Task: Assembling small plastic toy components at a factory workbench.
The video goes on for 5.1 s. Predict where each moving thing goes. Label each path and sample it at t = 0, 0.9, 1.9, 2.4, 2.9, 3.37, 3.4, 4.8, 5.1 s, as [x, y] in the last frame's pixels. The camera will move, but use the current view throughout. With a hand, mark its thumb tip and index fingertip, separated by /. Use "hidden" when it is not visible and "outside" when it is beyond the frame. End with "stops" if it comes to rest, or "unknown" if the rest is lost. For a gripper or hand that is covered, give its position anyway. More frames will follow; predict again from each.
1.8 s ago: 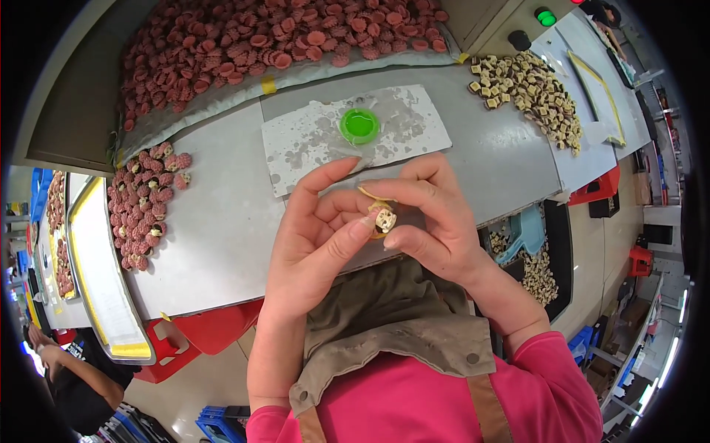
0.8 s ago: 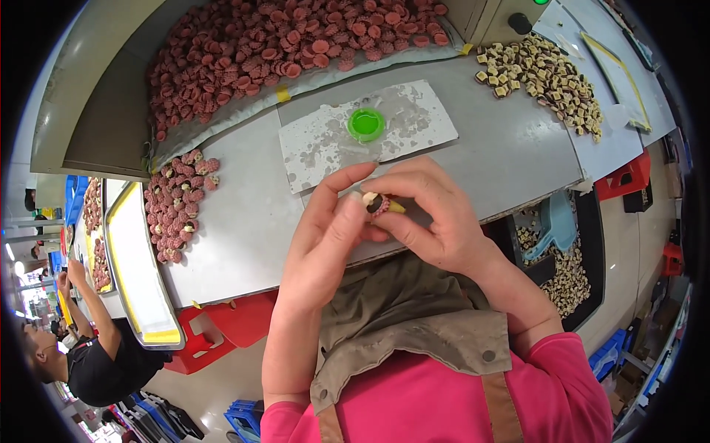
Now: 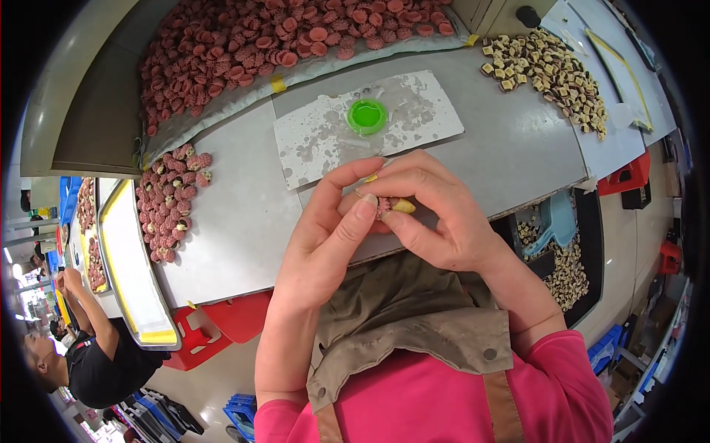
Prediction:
cream toy figure with pink cap: [380, 207] [375, 204] [359, 202] hidden hidden hidden hidden [162, 330] [162, 330]
cream and brown toy figure: hidden hidden hidden hidden hidden [478, 65] [478, 65] [416, 118] [337, 119]
left hand: [364, 200]/[375, 163] [361, 224]/[369, 172] [334, 219]/[343, 180] [139, 316]/[141, 315] [134, 307]/[124, 304] [222, 91]/[217, 81] [225, 89]/[220, 79] [277, 203]/[292, 168] [276, 204]/[287, 171]
right hand: [393, 216]/[371, 195] [391, 221]/[369, 197] [372, 216]/[348, 191] [350, 217]/[338, 200] [367, 223]/[356, 207] [484, 82]/[477, 70] [489, 71]/[483, 60] [430, 127]/[419, 112] [351, 122]/[339, 110]

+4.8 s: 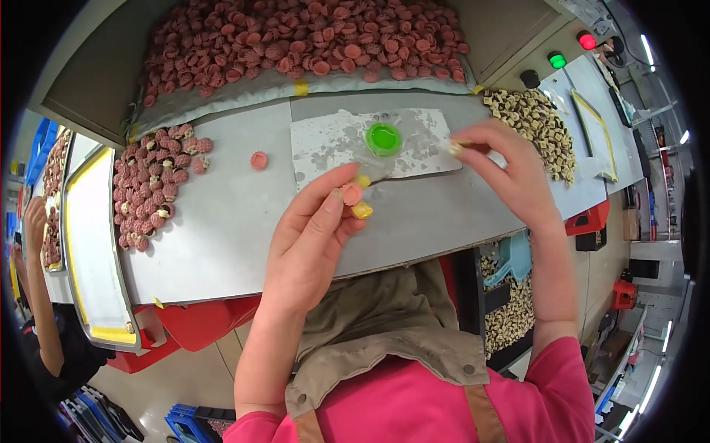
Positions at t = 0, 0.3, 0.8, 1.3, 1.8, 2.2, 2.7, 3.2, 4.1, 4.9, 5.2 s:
pink textured plastic cap: [351, 194] [346, 191] [344, 199] [336, 206] [354, 224] [396, 234] [407, 228] [405, 220] [419, 240] hidden hidden
cream and brown toy figure: [455, 147] [387, 132] [386, 138] [352, 200] [365, 214] [394, 232] [378, 223] [381, 221] [394, 234] hidden hidden
left hand: [332, 197]/[343, 167] [331, 198]/[338, 168] [336, 201]/[344, 175] [325, 199]/[351, 183] [347, 214]/[350, 188] [376, 224]/[369, 178] [373, 207]/[376, 178] [377, 208]/[378, 177] [394, 229]/[394, 189] [103, 316]/[100, 309] [107, 285]/[99, 275]
right hand: [466, 157]/[459, 143] [400, 138]/[391, 125] [403, 142]/[391, 130] [372, 207]/[362, 185] [372, 229]/[371, 205] [393, 251]/[384, 216] [390, 250]/[390, 207] [403, 236]/[390, 208] [412, 240]/[404, 231] [411, 234]/[392, 232] [405, 223]/[390, 220]

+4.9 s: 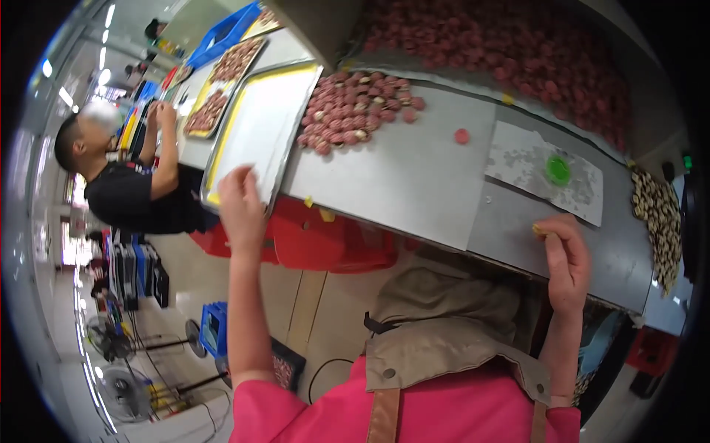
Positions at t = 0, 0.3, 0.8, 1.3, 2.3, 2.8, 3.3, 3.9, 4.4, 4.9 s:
pink textured plastic cap: [461, 136] [461, 136] [442, 133] [514, 187] [522, 195] [518, 194] [517, 189] stops
cream and brown toy figure: hidden hidden hidden hidden [616, 200] [610, 195] [611, 199] [564, 160] [563, 166] [556, 185]
left hand: [252, 178]/[251, 172] [284, 153]/[279, 143] [461, 144]/[461, 134] [529, 192]/[530, 176] [526, 192]/[537, 177] [523, 189]/[534, 175] [521, 187]/[533, 172] [522, 185]/[532, 170] [521, 186]/[533, 169] [517, 176]/[530, 169]
right hand: [554, 240]/[543, 231] [553, 231]/[545, 222] [642, 227]/[645, 216] [635, 214]/[638, 208] [620, 209]/[619, 198] [619, 206]/[619, 191] [619, 211]/[621, 199] [573, 167]/[575, 157] [567, 175]/[571, 164] [560, 199]/[565, 180]

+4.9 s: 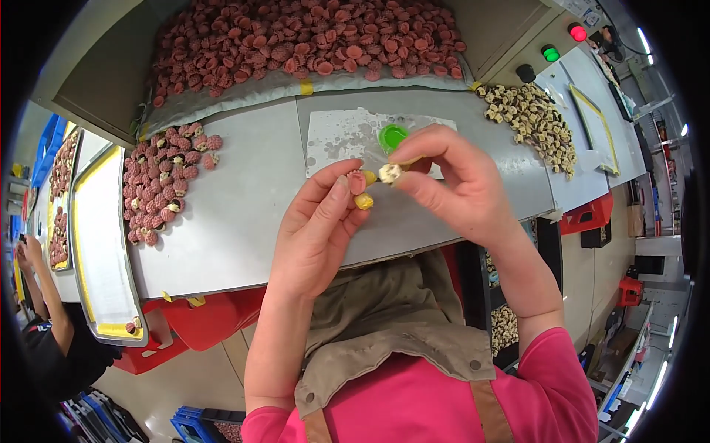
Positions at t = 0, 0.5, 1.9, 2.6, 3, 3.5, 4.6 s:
pink textured plastic cap: [355, 182] [356, 182] [386, 206] [405, 206] [407, 207] [399, 206] [100, 186]
cream and brown toy figure: [389, 173] [363, 180] [394, 207] [405, 210] [403, 214] [391, 208] hidden
left hand: [338, 185]/[354, 165] [337, 185]/[344, 166] [375, 216]/[357, 181] [396, 204]/[382, 167] [413, 222]/[391, 172] [390, 209]/[381, 169] [99, 181]/[100, 175]
right hand: [401, 185]/[399, 161] [373, 195]/[373, 173] [395, 216]/[399, 192] [400, 227]/[409, 198] [402, 225]/[408, 201] [397, 224]/[407, 192] [392, 226]/[387, 200]

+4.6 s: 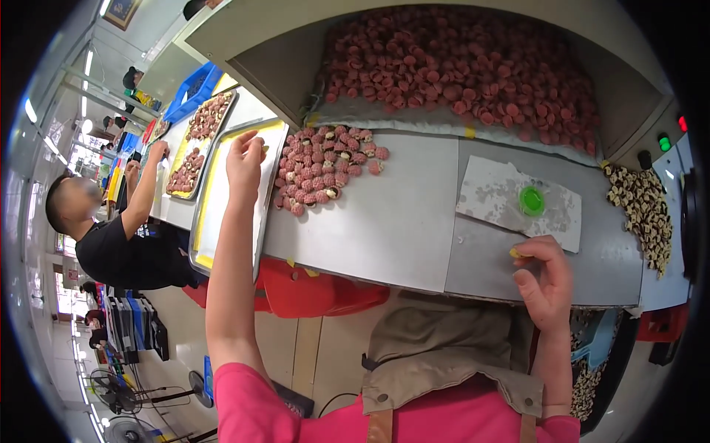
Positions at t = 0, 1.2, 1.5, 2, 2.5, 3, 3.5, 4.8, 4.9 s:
pink textured plastic cap: [262, 144] [274, 128] stops
pink textured plastic cap: hidden hidden hidden [517, 241] [492, 228] [507, 231] [502, 224] [488, 224] [485, 225]
cream and brown toy figure: hidden hidden hidden [591, 247] [579, 248] [588, 257] [588, 258] [505, 220] [491, 222]
left hand: [262, 139]/[263, 134] [433, 103]/[424, 94] [475, 185]/[475, 165] [512, 254]/[521, 232] [480, 231]/[493, 208] [493, 229]/[506, 210] [493, 229]/[503, 207] [470, 218]/[488, 213] [469, 218]/[488, 214]
right hand: [518, 277]/[522, 254] [630, 213]/[632, 201] [620, 221]/[621, 208] [593, 260]/[603, 248] [578, 268]/[590, 244] [591, 266]/[596, 252] [594, 269]/[594, 255] [515, 226]/[508, 208] [506, 230]/[500, 211]

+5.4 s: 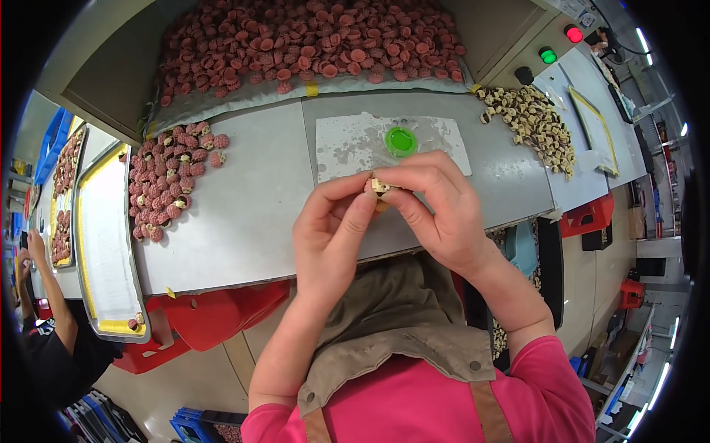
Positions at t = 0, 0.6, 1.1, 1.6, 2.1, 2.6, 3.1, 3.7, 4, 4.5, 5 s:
pink textured plastic cap: [373, 187] [414, 211] [427, 214] [434, 206] [358, 197] [106, 163] hidden hidden hidden hidden hidden
cream and brown toy figure: [379, 186] [420, 212] [432, 217] [424, 204] hidden hidden hidden hidden hidden hidden hidden
pink textured plastic cap: hidden hidden hidden hidden hidden hidden hidden [401, 174] [403, 184] [383, 178] [384, 179]
cream and brown toy figure: hidden hidden hidden hidden hidden hidden hidden [503, 117] [509, 130] [497, 133] [494, 133]
left hand: [367, 200]/[365, 177] [406, 211]/[389, 161] [428, 209]/[413, 164] [427, 191]/[419, 166] [327, 189]/[331, 170] [102, 160]/[103, 157] [249, 85]/[236, 80] [395, 171]/[392, 157] [395, 186]/[397, 167] [368, 179]/[373, 158] [369, 181]/[378, 160]
right hand: [390, 196]/[386, 177] [424, 227]/[416, 196] [437, 232]/[428, 204] [444, 219]/[440, 194] [424, 221]/[418, 195] [418, 227]/[412, 207] [449, 214]/[443, 206] [509, 124]/[510, 116] [502, 136]/[510, 129] [505, 140]/[501, 127] [498, 141]/[497, 129]

